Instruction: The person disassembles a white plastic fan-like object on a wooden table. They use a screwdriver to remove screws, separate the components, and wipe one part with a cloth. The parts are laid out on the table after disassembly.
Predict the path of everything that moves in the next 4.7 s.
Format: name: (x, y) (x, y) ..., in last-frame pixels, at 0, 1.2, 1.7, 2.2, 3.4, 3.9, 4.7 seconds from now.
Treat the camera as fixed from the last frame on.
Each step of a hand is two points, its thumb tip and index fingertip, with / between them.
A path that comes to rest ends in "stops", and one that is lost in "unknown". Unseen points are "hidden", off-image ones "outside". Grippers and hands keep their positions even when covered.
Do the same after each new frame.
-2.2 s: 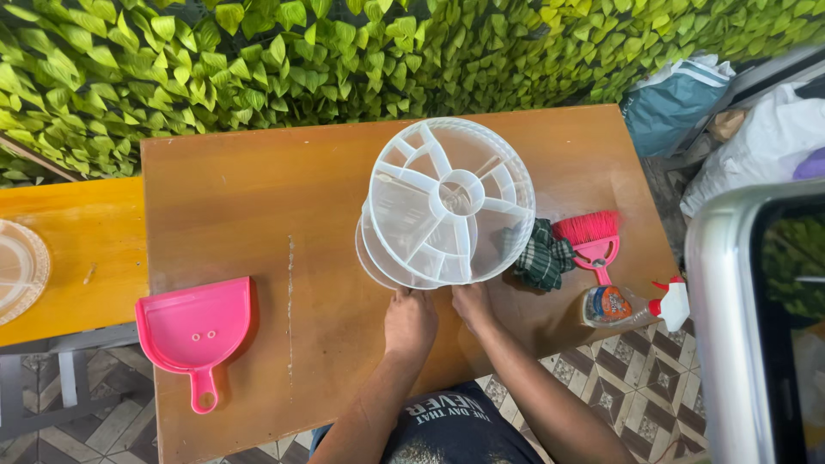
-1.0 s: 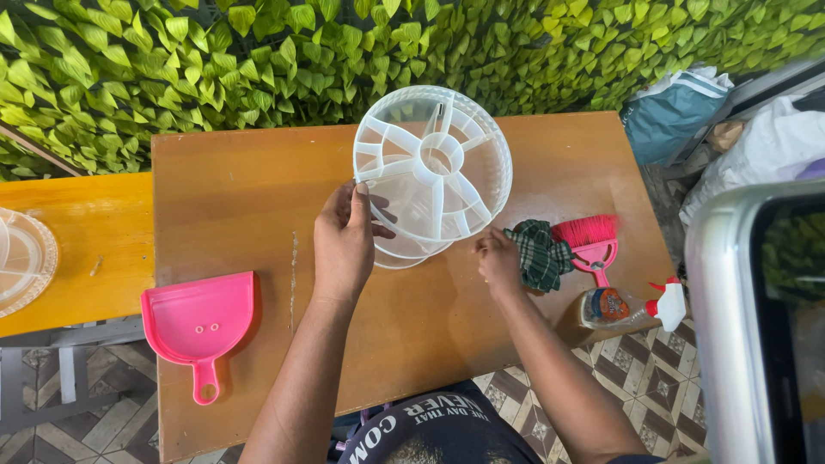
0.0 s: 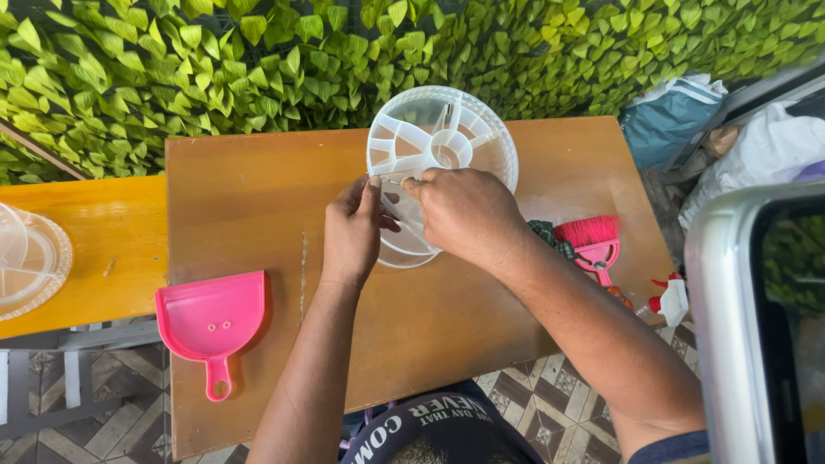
left hand: (374, 179)/(386, 178) (377, 180)/(391, 185) (376, 181)/(390, 184) (373, 179)/(388, 182) (378, 182)/(391, 183) (379, 181)/(392, 184) (383, 182)/(396, 194)
right hand: (433, 207)/(411, 184) (424, 212)/(392, 177) (425, 219)/(391, 178) (429, 211)/(397, 168) (421, 212)/(397, 178) (425, 207)/(400, 180) (430, 199)/(404, 173)

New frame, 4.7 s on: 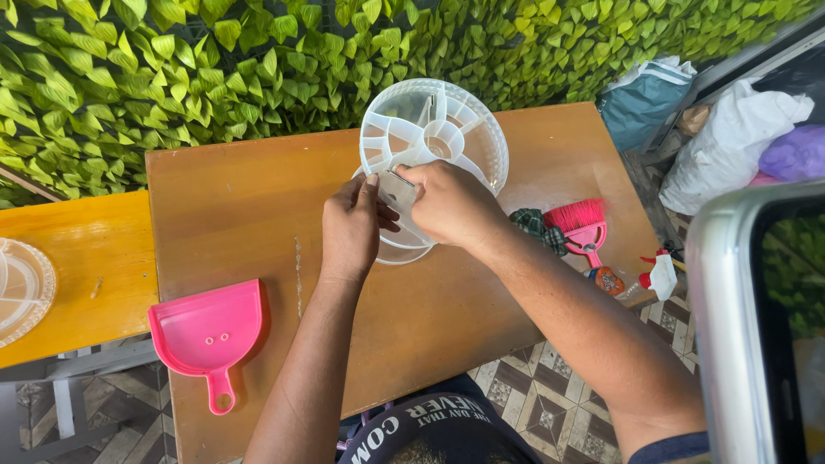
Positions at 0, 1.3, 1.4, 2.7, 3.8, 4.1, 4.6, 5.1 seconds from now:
round translucent compartment tray: (436, 147) (439, 155) (439, 155) (439, 155) (426, 161) (424, 161) (429, 169) (453, 202)
yellow-handled screwdriver: (401, 177) (387, 331) (396, 330) (498, 287) stops
small clear rubber ring: hidden (343, 334) (338, 334) (231, 330) stops
left hand: (373, 177)/(387, 188) (340, 335)/(343, 334) (316, 337)/(318, 336) (368, 196)/(349, 184) (373, 196)/(354, 180) (373, 198)/(349, 179) (372, 212)/(347, 186) (396, 260)/(369, 222)
right hand: (422, 191)/(394, 167) (406, 341)/(381, 326) (410, 339)/(386, 324) (528, 212)/(516, 204) (497, 169)/(481, 164) (505, 182)/(484, 154) (489, 225)/(495, 187) (547, 210)/(514, 189)

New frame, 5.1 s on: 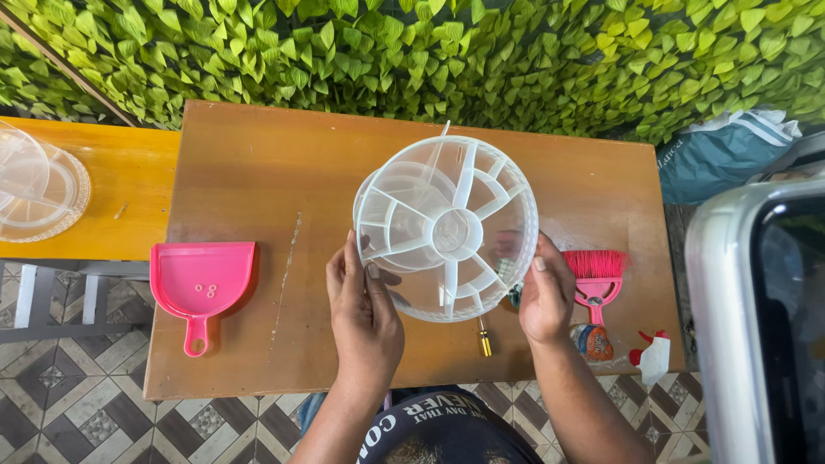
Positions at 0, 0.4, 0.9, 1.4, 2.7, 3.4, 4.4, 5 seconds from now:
round translucent compartment tray: (447, 229) (232, 213) (263, 203) (267, 199) (284, 178) stops
translucent organizer base with three upright dividers: (412, 213) (412, 213) (412, 213) (412, 213) (412, 213) (412, 213) (408, 232) (406, 242)
left hand: (372, 274)/(354, 230) (177, 282)/(161, 253) (233, 249)/(220, 236) (247, 237)/(222, 225) (379, 285)/(378, 254) (376, 299)/(376, 268) (383, 311)/(383, 281) (410, 331)/(406, 296)
right hand: (544, 261)/(520, 229) (539, 277)/(524, 257) (437, 314)/(429, 309) (435, 320)/(429, 315) (438, 276)/(449, 264) (428, 311)/(434, 289) (426, 308)/(435, 289) (434, 275)/(435, 259)

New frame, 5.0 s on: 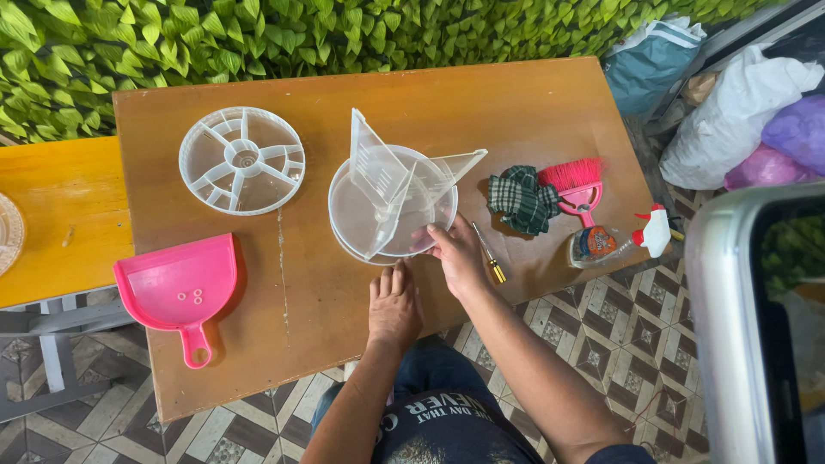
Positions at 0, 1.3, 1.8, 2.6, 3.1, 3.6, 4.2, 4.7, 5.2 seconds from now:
left hand: (416, 293)/(404, 259) (410, 230)/(414, 241) (407, 236)/(407, 238) (410, 243)/(406, 245) (206, 283)/(204, 292) (209, 281)/(191, 288) (404, 224)/(394, 205) (401, 218)/(400, 216) (398, 221)/(398, 226)
right hand: (430, 225)/(426, 211) (437, 212)/(436, 200) (435, 212)/(434, 200) (432, 209)/(431, 201) (443, 206)/(434, 203) (442, 211)/(432, 207) (441, 210)/(433, 204) (434, 213)/(429, 203) (433, 212)/(427, 203)

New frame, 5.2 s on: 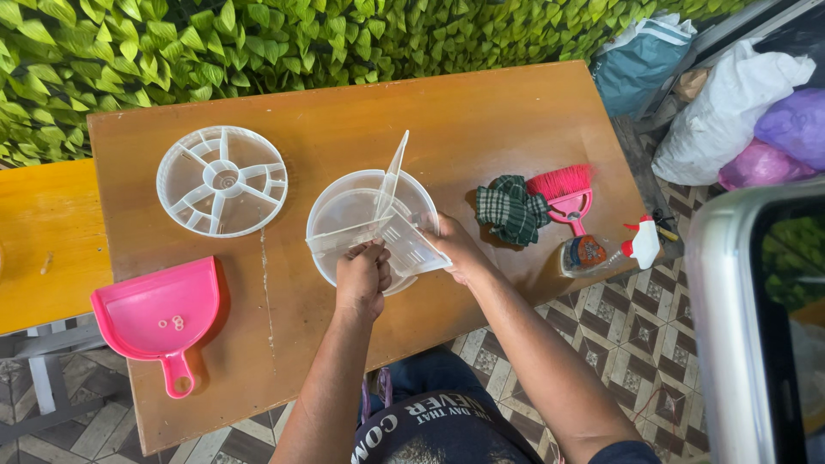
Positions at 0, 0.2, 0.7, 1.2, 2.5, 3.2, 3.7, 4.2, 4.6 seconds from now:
left hand: (380, 241)/(380, 246) (380, 239)/(377, 248) (367, 235)/(373, 245) (391, 264)/(387, 265) (212, 305)/(198, 296) (321, 269)/(315, 258) (379, 306)/(377, 292) (336, 260)/(342, 266) (353, 277)/(362, 277)
right hand: (417, 229)/(411, 219) (414, 232)/(410, 221) (408, 230)/(407, 224) (411, 228)/(406, 222) (438, 254)/(426, 235) (420, 256)/(414, 250) (435, 216)/(429, 211) (419, 251)/(416, 242) (413, 255)/(408, 247)

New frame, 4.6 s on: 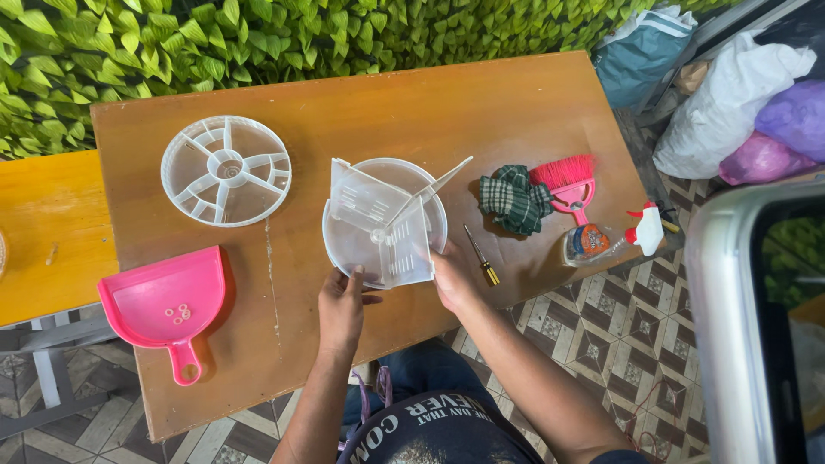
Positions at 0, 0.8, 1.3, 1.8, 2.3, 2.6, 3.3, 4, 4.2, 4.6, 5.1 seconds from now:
left hand: (358, 268)/(366, 268) (390, 246)/(388, 242) (383, 245)/(382, 251) (379, 245)/(379, 248) (378, 247)/(378, 248) (376, 271)/(381, 282) (195, 313)/(185, 317) (324, 279)/(321, 262) (349, 304)/(347, 281) (395, 329)/(393, 293) (334, 299)/(333, 293)
right hand: (417, 246)/(412, 238) (417, 253)/(408, 245) (414, 255)/(411, 249) (408, 256)/(407, 254) (408, 255)/(407, 252) (408, 255)/(406, 251) (415, 252)/(405, 253) (383, 298)/(393, 266) (386, 292)/(393, 273) (426, 262)/(421, 254) (452, 258)/(437, 261)

